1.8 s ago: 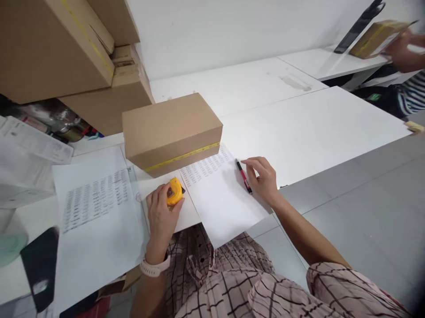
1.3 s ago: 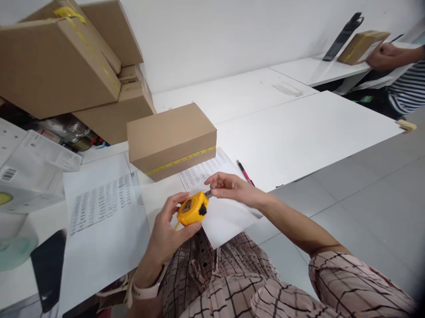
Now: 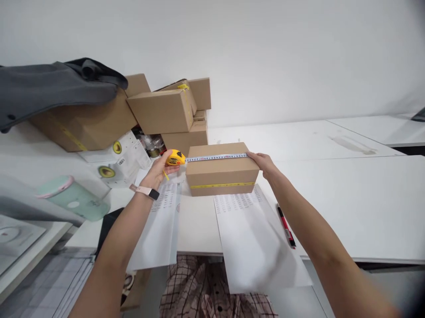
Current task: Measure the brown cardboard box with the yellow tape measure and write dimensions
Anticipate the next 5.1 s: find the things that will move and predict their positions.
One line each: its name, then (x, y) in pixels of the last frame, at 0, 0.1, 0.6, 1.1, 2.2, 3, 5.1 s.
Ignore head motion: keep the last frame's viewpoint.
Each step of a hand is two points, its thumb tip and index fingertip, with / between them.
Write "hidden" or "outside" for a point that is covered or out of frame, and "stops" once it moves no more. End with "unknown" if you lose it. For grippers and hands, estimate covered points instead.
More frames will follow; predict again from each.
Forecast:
yellow tape measure: (175, 159) (176, 158) (227, 224) (235, 210) (191, 169) (247, 215) (240, 247)
brown cardboard box with yellow tape: (221, 169) (221, 169) (221, 169) (221, 169) (224, 158) (219, 153) (216, 159)
left hand: (173, 150)/(175, 155) (174, 149)/(175, 153) (227, 215)/(230, 202) (233, 192)/(239, 193) (198, 166)/(191, 159) (254, 216)/(246, 203) (247, 263)/(240, 227)
right hand: (245, 153)/(250, 158) (246, 152)/(252, 158) (220, 140)/(225, 143) (216, 142)/(226, 145) (243, 130)/(245, 137) (235, 132)/(224, 132) (280, 143)/(271, 129)

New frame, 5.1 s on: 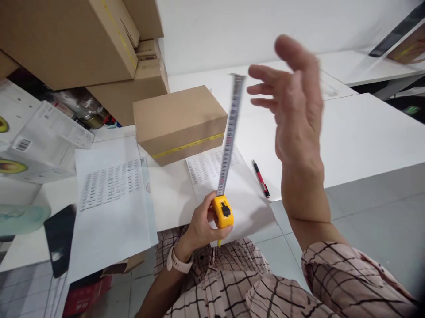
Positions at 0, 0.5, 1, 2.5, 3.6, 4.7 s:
yellow tape measure: (222, 213) (216, 205) (191, 184) (188, 177) stops
red and black pen: (261, 178) (261, 178) (265, 189) (265, 156) (259, 165) (257, 165)
white paper sheet with handwritten dimensions: (230, 192) (230, 192) (230, 192) (226, 180) (226, 202) (226, 202)
left hand: (230, 228)/(221, 196) (225, 221)/(197, 179) (194, 189)/(189, 168) (237, 210)/(236, 185) (254, 209)/(248, 181) unknown
right hand: (281, 74)/(264, 44) (225, 178)/(210, 165) (250, 160)/(257, 157) (241, 159)/(243, 162) (238, 166)/(244, 169) (238, 167)/(245, 170)

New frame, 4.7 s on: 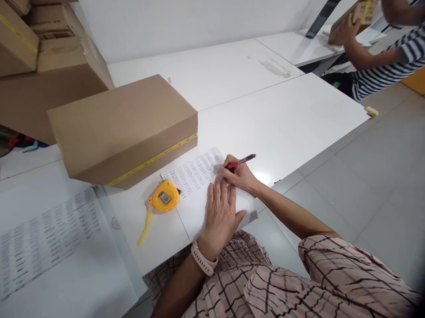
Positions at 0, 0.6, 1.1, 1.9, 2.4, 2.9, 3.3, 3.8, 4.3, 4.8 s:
yellow tape measure: (165, 197) (165, 197) (165, 197) (165, 197) (179, 199) (158, 205) outside outside (5, 159) (194, 220)
red and black pen: (238, 163) (239, 161) (240, 161) (234, 181) (220, 201) stops
right hand: (220, 170)/(227, 171) (221, 169)/(228, 170) (222, 168)/(228, 170) (227, 172)/(216, 170) (213, 175)/(199, 172) (168, 180)/(170, 172) (188, 75)/(193, 76) (162, 91)/(170, 102) (165, 92)/(179, 100) (99, 95)/(120, 100)

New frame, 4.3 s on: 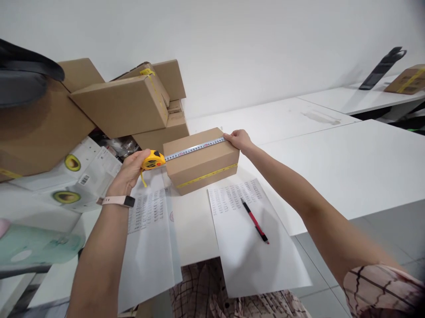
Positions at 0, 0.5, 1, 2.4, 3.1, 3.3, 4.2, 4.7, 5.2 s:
yellow tape measure: (153, 160) (233, 217) (223, 181) (179, 172) (231, 198) (232, 202) (240, 215) (229, 259) (232, 236)
brown cardboard box with yellow tape: (202, 160) (202, 160) (202, 160) (211, 157) (201, 152) (200, 152) (200, 155) (201, 150) (201, 150)
left hand: (152, 150)/(151, 152) (232, 210)/(233, 197) (219, 167)/(226, 172) (181, 166)/(176, 162) (234, 196)/(231, 189) (235, 196)/(233, 190) (251, 224)/(238, 203) (236, 272)/(225, 238) (236, 255)/(222, 215)
right hand: (222, 135)/(231, 140) (194, 136)/(200, 139) (190, 132)/(197, 135) (231, 122)/(233, 130) (214, 121)/(201, 116) (212, 121)/(200, 123) (208, 127)/(206, 122) (228, 146)/(222, 145) (260, 195)/(253, 192)

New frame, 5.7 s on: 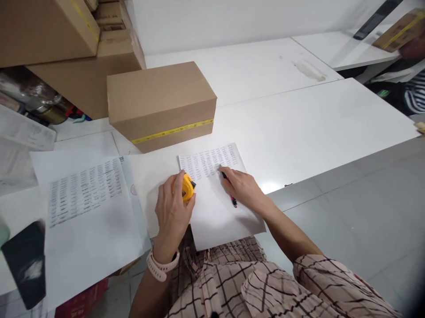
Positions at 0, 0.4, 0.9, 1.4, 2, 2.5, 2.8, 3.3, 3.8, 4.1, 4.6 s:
yellow tape measure: (187, 187) (177, 184) stops
red and black pen: (228, 187) (225, 184) (231, 170) (246, 152) (251, 153) stops
white paper sheet with handwritten dimensions: (219, 196) (220, 191) (215, 180) (215, 189) (212, 187) stops
left hand: (189, 191)/(184, 171) (227, 209)/(218, 180) (225, 208)/(216, 181) (233, 210)/(218, 180) unknown
right hand: (225, 178)/(220, 173) (232, 177)/(228, 181) (233, 164)/(240, 168) (230, 151)/(234, 153) (231, 150)/(236, 154) (233, 152)/(241, 157) stops

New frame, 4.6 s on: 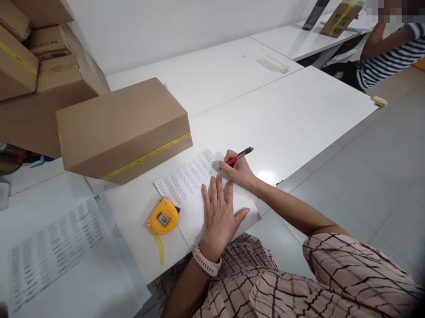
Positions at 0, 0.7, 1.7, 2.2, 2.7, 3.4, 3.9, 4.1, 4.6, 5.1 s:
yellow tape measure: (163, 216) (163, 216) (165, 225) (169, 275) outside outside (12, 158) (14, 165) (21, 202) outside
red and black pen: (236, 158) (240, 156) (219, 174) stops
right hand: (219, 163)/(229, 166) (222, 158)/(231, 162) (235, 157)/(222, 148) (180, 245)/(180, 246) (199, 63)/(203, 63) (161, 100)/(166, 107) (162, 101)/(168, 109) (169, 104)/(175, 112) (182, 118)/(190, 123) (182, 119)/(192, 119)

